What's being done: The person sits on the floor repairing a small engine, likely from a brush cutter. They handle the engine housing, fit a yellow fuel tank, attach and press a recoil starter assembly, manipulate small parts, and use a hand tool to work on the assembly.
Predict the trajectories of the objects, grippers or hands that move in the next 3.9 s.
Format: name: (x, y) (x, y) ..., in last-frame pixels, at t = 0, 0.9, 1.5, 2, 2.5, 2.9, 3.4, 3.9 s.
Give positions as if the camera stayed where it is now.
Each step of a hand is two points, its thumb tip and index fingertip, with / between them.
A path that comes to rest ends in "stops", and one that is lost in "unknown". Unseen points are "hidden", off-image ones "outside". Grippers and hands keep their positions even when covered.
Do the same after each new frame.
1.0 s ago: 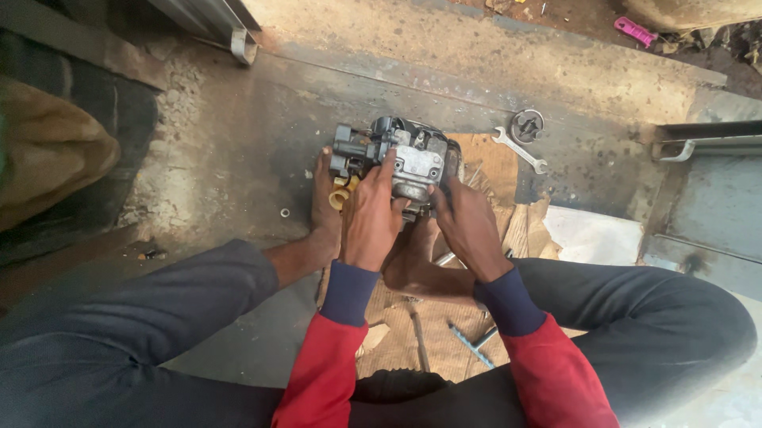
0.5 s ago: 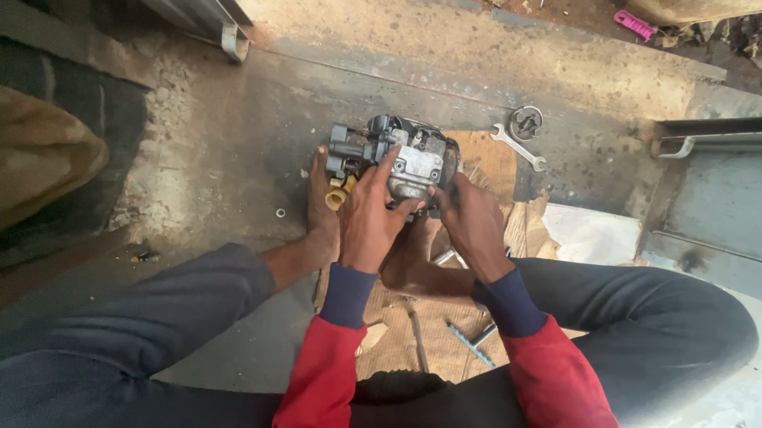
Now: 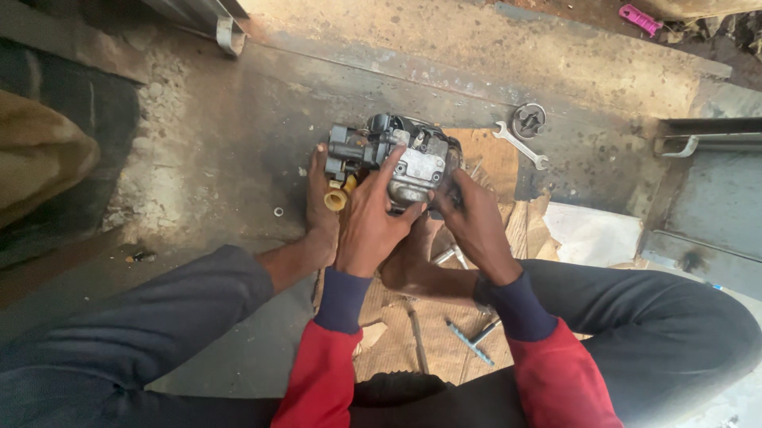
small engine assembly: (395, 165) (385, 160) (380, 161) (380, 160) (381, 160) (392, 160) stops
left hand: (419, 208)/(399, 145) (423, 208)/(399, 146) (423, 209)/(399, 146) (423, 210)/(397, 147) (406, 196)/(395, 160) (407, 176)/(401, 165) stops
right hand: (434, 194)/(447, 187) (417, 173)/(415, 158) (418, 177)/(405, 159) (407, 185)/(400, 160) (401, 176)/(430, 166) (459, 191)/(473, 172) (454, 185)/(441, 163) (448, 186)/(445, 174)

